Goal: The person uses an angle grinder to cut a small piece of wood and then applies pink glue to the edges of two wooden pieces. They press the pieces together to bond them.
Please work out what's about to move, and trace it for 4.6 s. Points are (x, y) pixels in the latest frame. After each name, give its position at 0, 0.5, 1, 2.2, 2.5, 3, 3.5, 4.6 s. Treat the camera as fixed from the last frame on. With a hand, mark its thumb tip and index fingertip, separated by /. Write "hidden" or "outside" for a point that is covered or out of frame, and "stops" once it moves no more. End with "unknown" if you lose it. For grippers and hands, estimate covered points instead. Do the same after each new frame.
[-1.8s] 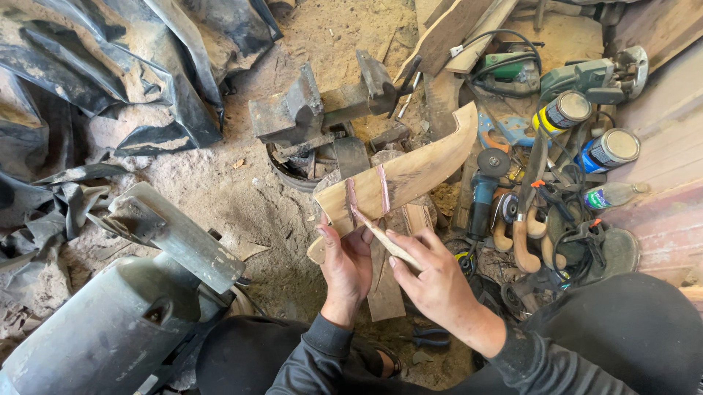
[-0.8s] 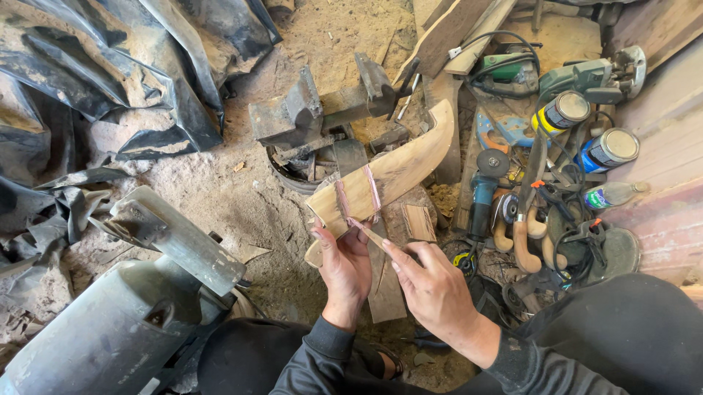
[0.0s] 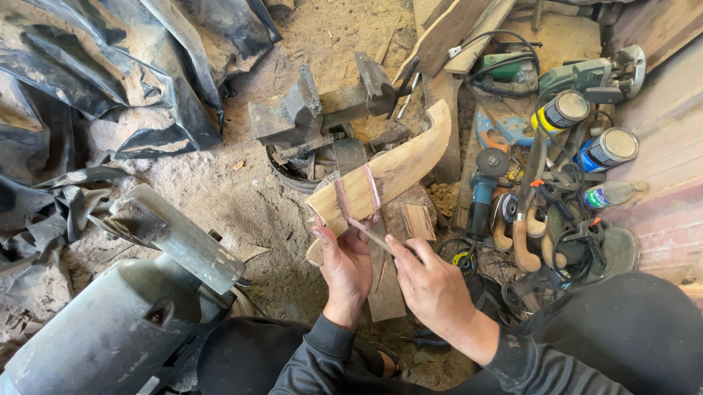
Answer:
curved wooden knife sheath: (389, 176) (359, 173) (343, 183) stops
thin wooden glue stick: (378, 239) (436, 212) (460, 210) (430, 226) (414, 224) (390, 220) (384, 217) (383, 224)
small rectangular wooden piece: (418, 222) (418, 222) (418, 222) (399, 263) (388, 257) (323, 230) (314, 220) (337, 221)
left hand: (313, 228)/(327, 195) (286, 223)/(302, 200) (303, 224)/(322, 208) (375, 242)/(405, 247) (392, 249)/(404, 232) (297, 214)/(318, 206) (285, 215)/(309, 196) (302, 208)/(336, 191)
right hand: (399, 266)/(389, 237) (449, 240)/(450, 214) (470, 234)/(471, 210) (421, 245)/(412, 236) (407, 247)/(395, 220) (392, 227)/(389, 214) (389, 226)/(384, 212) (396, 240)/(390, 218)

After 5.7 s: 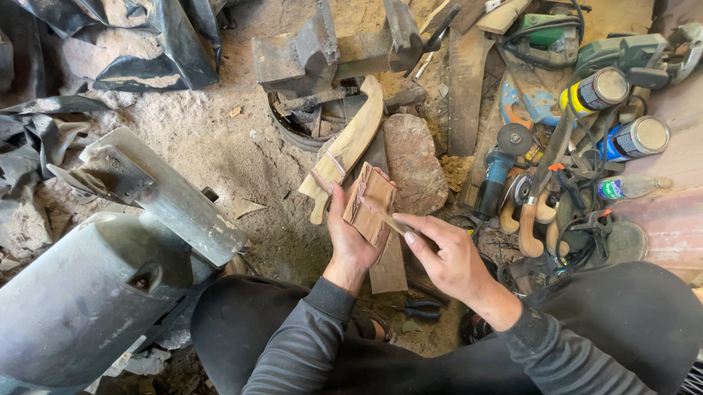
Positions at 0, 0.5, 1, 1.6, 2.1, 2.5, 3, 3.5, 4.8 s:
thin wooden glue stick: (389, 221) (386, 225) (386, 222) (397, 207) (384, 209) (391, 209) (380, 227) (397, 199) (383, 237)
right hand: (408, 236)/(397, 214) (405, 239)/(401, 228) (398, 239)/(394, 216) (412, 224)/(408, 206) (408, 239)/(388, 213) (410, 238)/(397, 211) (396, 250)/(392, 223) (406, 225)/(407, 196) (395, 258)/(388, 230)

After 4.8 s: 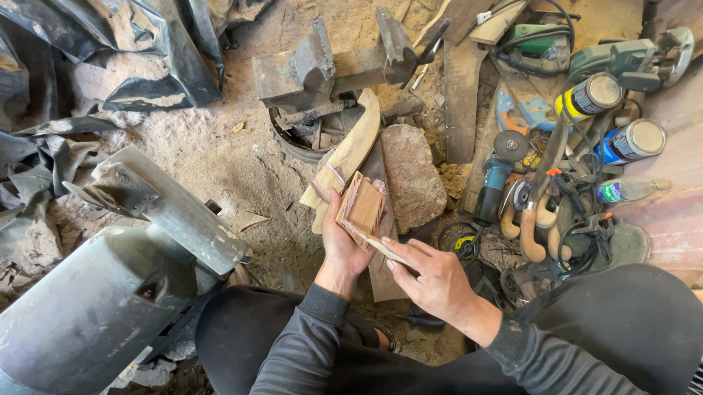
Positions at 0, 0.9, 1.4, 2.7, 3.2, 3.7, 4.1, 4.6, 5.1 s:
thin wooden glue stick: (379, 245) (403, 209) (400, 203) (407, 199) (399, 200) (398, 207) (396, 190) (392, 199) (403, 198)
small rectangular wooden piece: (361, 210) (368, 215) (368, 215) (352, 210) (340, 204) (340, 204) (353, 208) (359, 213) (362, 212)
left hand: (328, 189)/(364, 180) (334, 190)/(372, 185) (333, 189)/(372, 185) (313, 188)/(352, 174) (299, 185)/(336, 171) (300, 185)/(337, 171) (314, 185)/(350, 170) (323, 191)/(359, 181) (326, 191)/(365, 182)
right hand: (391, 264)/(384, 238) (409, 227)/(408, 201) (412, 227)/(407, 204) (419, 215)/(417, 201) (408, 212)/(401, 198) (405, 217)/(398, 202) (406, 211)/(399, 184) (407, 219)/(393, 195) (414, 213)/(405, 188)

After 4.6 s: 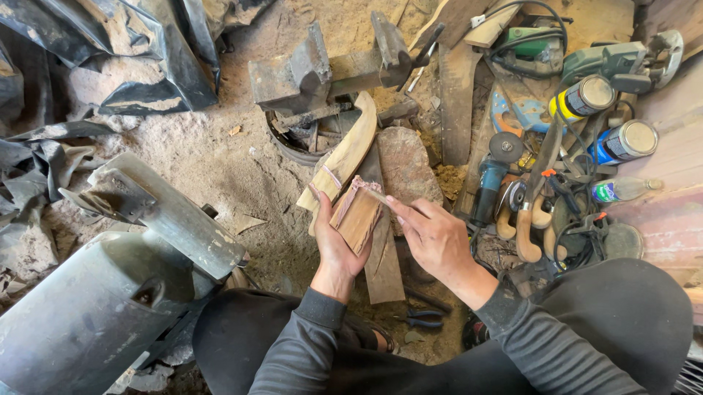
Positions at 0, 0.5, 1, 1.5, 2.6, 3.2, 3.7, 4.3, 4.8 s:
thin wooden glue stick: (388, 202) (399, 200) (388, 219) (377, 238) (366, 243) (369, 239) stops
small rectangular wooden piece: (356, 216) (359, 215) (359, 215) (358, 214) (342, 211) (343, 211) (355, 216) stops
left hand: (320, 194)/(356, 184) (323, 194)/(362, 185) (324, 190)/(361, 181) (323, 194)/(359, 181) (308, 198)/(333, 184) (314, 195)/(335, 184) (328, 193)/(354, 182) stops
right hand: (403, 221)/(389, 197) (410, 215)/(401, 191) (398, 234)/(387, 209) (386, 253)/(376, 227) (387, 268)/(373, 242) (396, 260)/(380, 237) (392, 256)/(379, 231) (390, 255)/(379, 227) (392, 259)/(381, 232)

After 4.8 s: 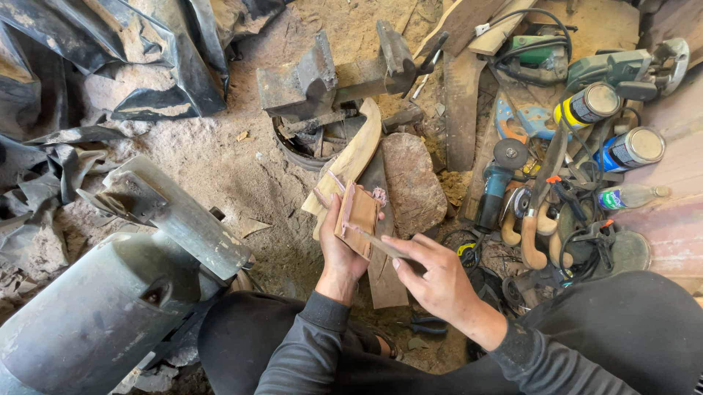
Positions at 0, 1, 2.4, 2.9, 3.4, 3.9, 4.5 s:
thin wooden glue stick: (377, 242) (378, 237) (400, 214) (411, 201) (399, 223) (378, 249) (402, 206)
small rectangular wooden piece: (357, 221) (360, 223) (367, 227) (364, 228) (363, 225) (357, 221) (341, 212)
left hand: (331, 195)/(358, 186) (333, 197)/(364, 188) (339, 198)/(372, 194) (335, 196)/(372, 192) (332, 195)/(375, 192) (322, 196)/(363, 188) (307, 201)/(343, 180)
right hand: (396, 264)/(385, 236) (395, 260)/(386, 234) (410, 232)/(404, 205) (425, 221)/(418, 197) (411, 240)/(402, 216) (397, 265)/(381, 243) (409, 216)/(404, 200)

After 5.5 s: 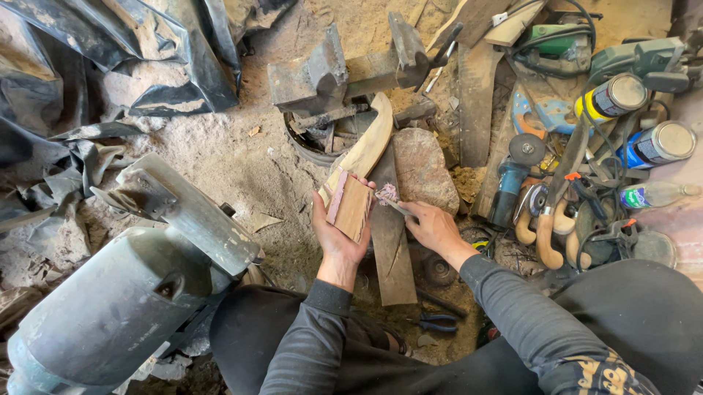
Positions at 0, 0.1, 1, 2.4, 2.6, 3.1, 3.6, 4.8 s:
thin wooden glue stick: (402, 210) (400, 210) (406, 220) (392, 234) (392, 241) (393, 229) (385, 256) (380, 261)
left hand: (310, 190)/(350, 174) (307, 190)/(348, 172) (310, 195)/(353, 177) (303, 191)/(347, 174) (300, 191)/(342, 171) (306, 190)/(349, 175) (295, 193)/(339, 174) (290, 194)/(334, 173)
right hand: (408, 218)/(401, 203) (408, 219)/(401, 205) (414, 238)/(410, 208) (412, 253)/(401, 227) (414, 260)/(401, 235) (413, 250)/(402, 222) (404, 274)/(392, 247) (400, 280)/(386, 254)

